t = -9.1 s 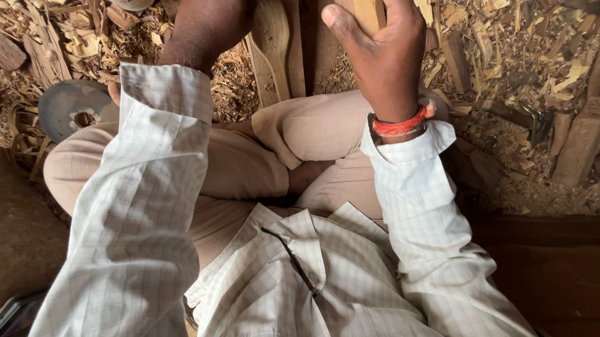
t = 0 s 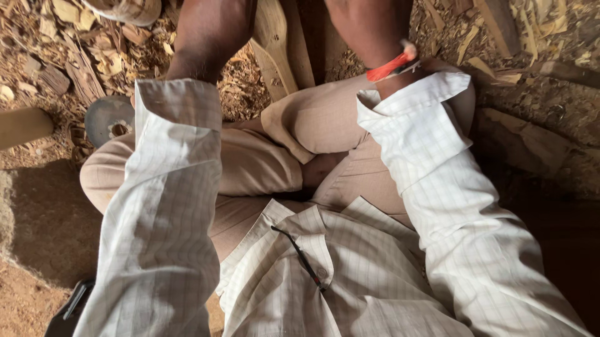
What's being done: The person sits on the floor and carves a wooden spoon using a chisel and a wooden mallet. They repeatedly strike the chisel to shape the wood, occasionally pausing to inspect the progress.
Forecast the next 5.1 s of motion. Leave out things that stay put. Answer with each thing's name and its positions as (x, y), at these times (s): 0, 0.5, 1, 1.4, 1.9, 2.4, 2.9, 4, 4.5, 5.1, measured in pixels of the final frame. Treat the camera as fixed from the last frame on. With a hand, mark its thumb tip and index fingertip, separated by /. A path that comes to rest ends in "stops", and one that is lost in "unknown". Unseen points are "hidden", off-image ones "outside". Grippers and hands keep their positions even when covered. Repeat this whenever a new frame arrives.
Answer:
left hand: (241, 1)/(241, 3) outside outside outside outside outside outside outside outside outside

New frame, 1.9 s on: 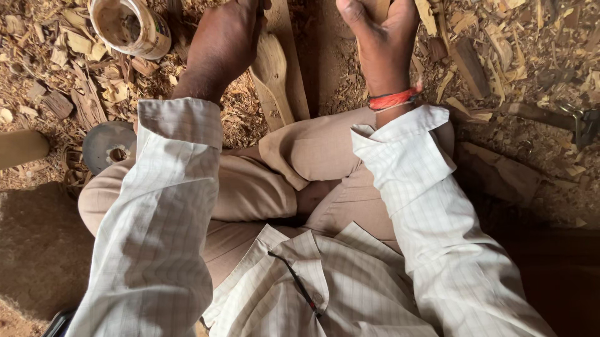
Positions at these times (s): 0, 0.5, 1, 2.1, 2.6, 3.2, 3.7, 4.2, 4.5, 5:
wooden block mallet: (375, 8) (329, 4) (329, 3) hidden (374, 3) (367, 7) (307, 3) outside outside (368, 1)
left hand: (259, 15)/outside (261, 22)/(261, 0) (260, 20)/outside (256, 17)/outside (251, 4)/(249, 2) (263, 22)/(266, 5) (267, 18)/(265, 3) (264, 25)/(262, 10) (259, 22)/(255, 5) (250, 25)/outside
right hand: (346, 3)/outside (319, 16)/outside (319, 7)/outside unknown

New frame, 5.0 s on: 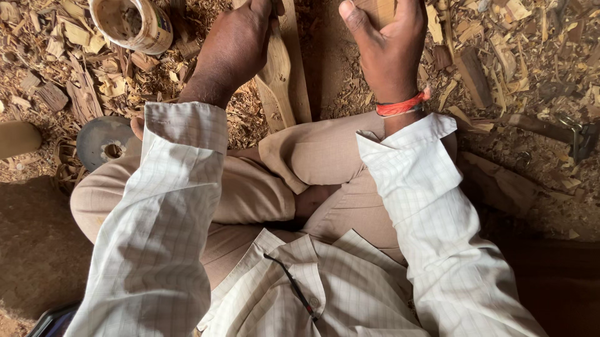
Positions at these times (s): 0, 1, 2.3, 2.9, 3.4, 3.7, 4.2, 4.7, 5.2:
wooden block mallet: (377, 11) (367, 17) (343, 29) (340, 31) (343, 25) (345, 46) (355, 70) stops
thin metal chisel: hidden hidden (196, 103) (201, 101) (210, 106) (217, 112) (211, 116) (261, 224) (259, 245)
wooden spoon: (278, 80) (278, 80) (278, 80) (278, 80) (278, 80) (278, 80) (278, 80) (300, 71) (288, 75)
left hand: (257, 27)/(263, 0) (266, 27)/(271, 14) (206, 97)/(197, 96) (214, 96)/(202, 93) (218, 103)/(205, 99) (216, 111)/(207, 107) (230, 109)/(215, 105) (275, 225)/(259, 213) (277, 247)/(259, 235)
right hand: (345, 7)/outside (330, 22)/outside (331, 36)/(347, 15) (327, 35)/(347, 8) (333, 41)/(354, 17) (326, 58)/(335, 64) (281, 89)/(296, 86) (256, 85)/(274, 75) (263, 89)/(283, 71)

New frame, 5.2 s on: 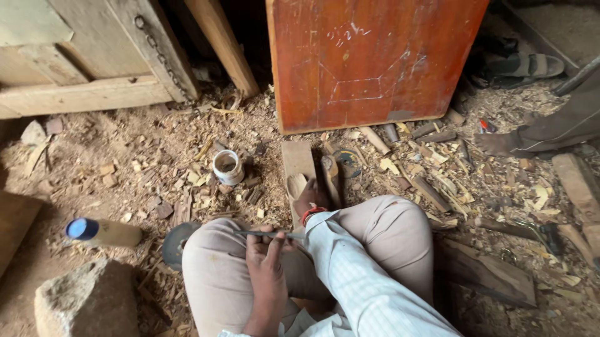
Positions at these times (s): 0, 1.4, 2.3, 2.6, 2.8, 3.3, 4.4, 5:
wooden block mallet: (331, 176) (331, 176) (333, 166) (324, 134) (320, 123) (300, 132) (322, 124) (306, 127)
thin metal chisel: (270, 234) (252, 232) (287, 159) (290, 157) (292, 157) (295, 160) stops
left hand: (280, 235)/(271, 230) (265, 235)/(259, 230) (290, 167)/(291, 162) (293, 167)/(292, 165) (293, 168)/(294, 165) (294, 168)/(295, 165) (294, 170)/(294, 166) (292, 174)/(292, 172)
right hand: (282, 194)/(295, 188) (310, 194)/(322, 176) (335, 163)/(342, 171) (322, 142)/(326, 142) (317, 146)/(323, 129) (315, 154)/(315, 121) (322, 143)/(336, 119) (313, 150)/(322, 118)

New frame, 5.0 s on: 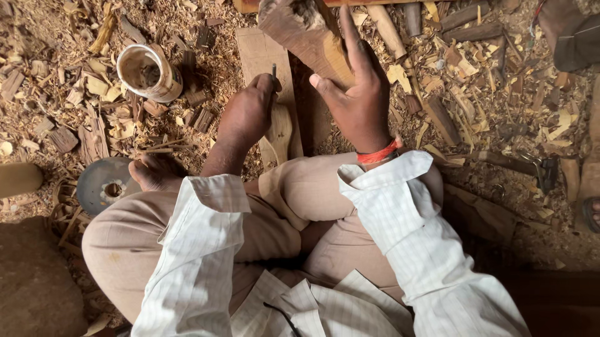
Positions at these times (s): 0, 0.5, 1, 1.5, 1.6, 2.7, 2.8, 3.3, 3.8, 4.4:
wooden block mallet: (306, 37) (293, 43) (282, 61) (321, 38) (285, 53) (330, 36) (293, 45) (312, 37) (286, 60) (310, 37)
thin metal chisel: (274, 75) (281, 81) (275, 93) (277, 74) (276, 84) (281, 80) (283, 80) (287, 83) (289, 94) (281, 76)
left hand: (267, 95)/(268, 90) (267, 94)/(268, 100) (268, 99)/(273, 90) (267, 95)/(274, 90) (272, 94)/(276, 88) (277, 94)/(277, 89) (277, 96)/(277, 89) (275, 96)/(276, 94) (275, 99)/(281, 87) (271, 102)/(276, 89)
right hand: (312, 79)/(345, 23) (309, 82)/(309, 29) (311, 90)/(311, 34) (314, 70)/(339, 7) (316, 79)/(315, 23) (317, 60)/(354, 12) (307, 83)/(315, 31) (315, 69)/(349, 13) (311, 88)/(319, 29) (316, 76)/(340, 16)

